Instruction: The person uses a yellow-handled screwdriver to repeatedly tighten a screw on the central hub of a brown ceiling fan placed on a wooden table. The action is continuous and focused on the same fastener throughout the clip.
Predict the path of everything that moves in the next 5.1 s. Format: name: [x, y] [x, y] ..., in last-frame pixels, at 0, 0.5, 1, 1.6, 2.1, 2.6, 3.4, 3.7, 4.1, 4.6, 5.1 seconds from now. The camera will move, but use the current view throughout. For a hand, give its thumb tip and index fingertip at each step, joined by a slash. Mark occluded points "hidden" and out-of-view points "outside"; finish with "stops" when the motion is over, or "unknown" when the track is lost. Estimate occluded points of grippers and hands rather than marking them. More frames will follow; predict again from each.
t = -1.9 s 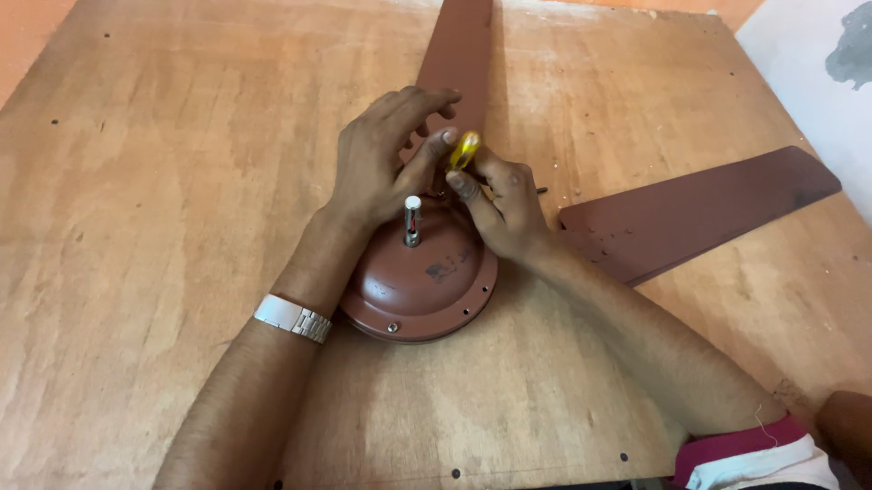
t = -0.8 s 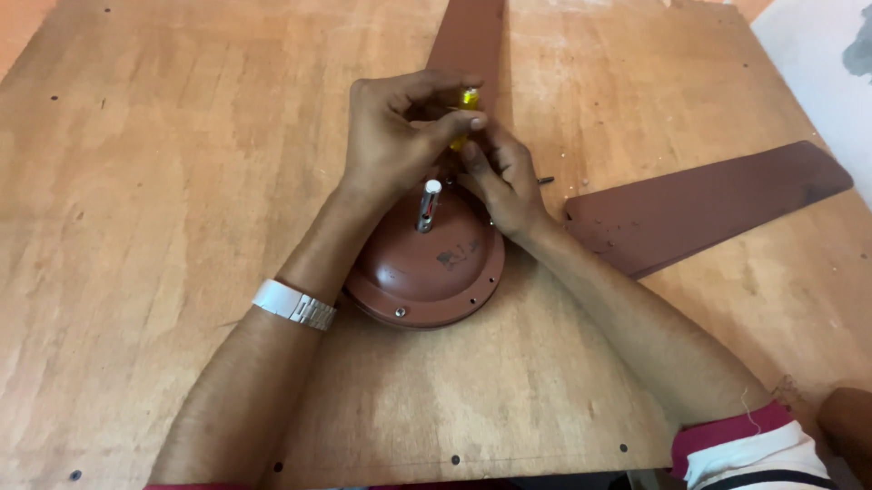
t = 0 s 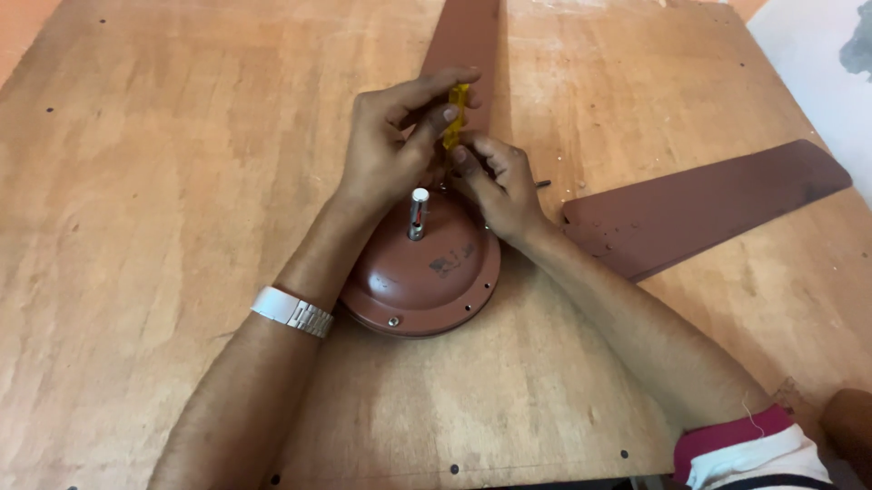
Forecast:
left hand: [451, 105]/[474, 71] [454, 110]/[472, 77] [466, 118]/[469, 75] [480, 131]/[466, 80] [462, 121]/[478, 70] [453, 120]/[457, 55] [461, 138]/[461, 83] [472, 134]/[456, 85] [456, 141]/[455, 92] [461, 144]/[467, 85] [444, 147]/[457, 94]
right hand: [456, 151]/[442, 154] [448, 149]/[450, 146] [461, 146]/[445, 144] [447, 160]/[446, 144] [447, 162]/[450, 150] [457, 157]/[448, 154] [446, 167]/[445, 153] [449, 166]/[443, 155] [453, 161]/[447, 155] [451, 165]/[444, 165] [453, 170]/[443, 162]

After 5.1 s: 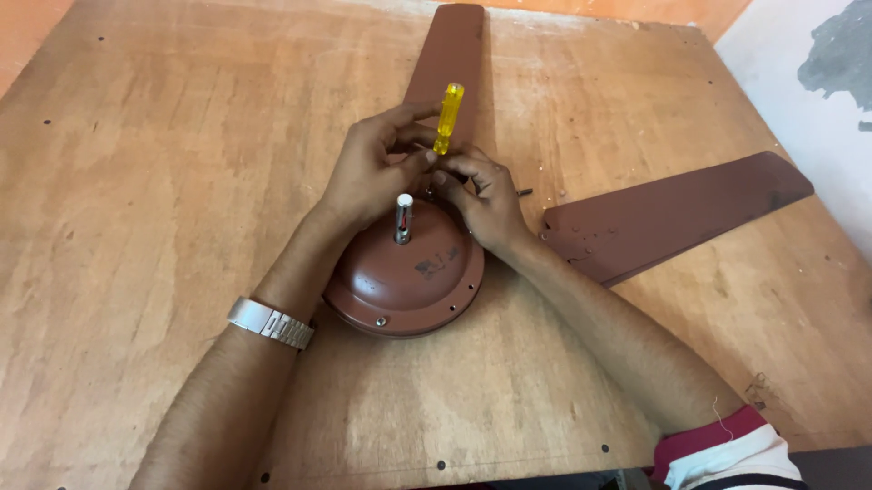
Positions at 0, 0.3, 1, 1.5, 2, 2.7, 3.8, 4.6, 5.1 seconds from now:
left hand: [427, 155]/[440, 104] [434, 160]/[434, 113] [437, 171]/[431, 111] [434, 172]/[429, 113] [432, 169]/[429, 109] [435, 161]/[437, 104] [430, 157]/[429, 113] [436, 165]/[437, 123] [441, 165]/[438, 136]

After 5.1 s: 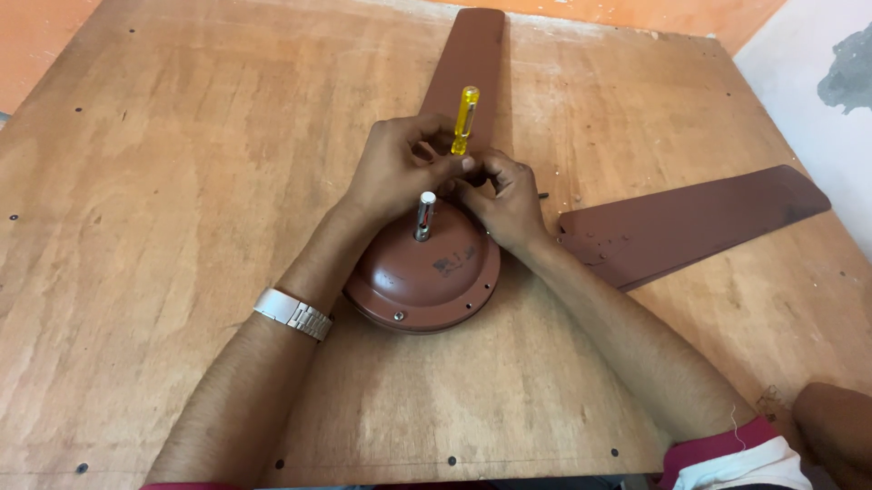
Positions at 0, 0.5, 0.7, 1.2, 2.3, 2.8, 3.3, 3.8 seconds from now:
left hand: [464, 165]/[462, 136] [453, 163]/[450, 98] [458, 165]/[452, 100] [455, 168]/[451, 99] [453, 158]/[457, 101] [464, 177]/[468, 105] [453, 168]/[460, 99] [454, 160]/[458, 96]

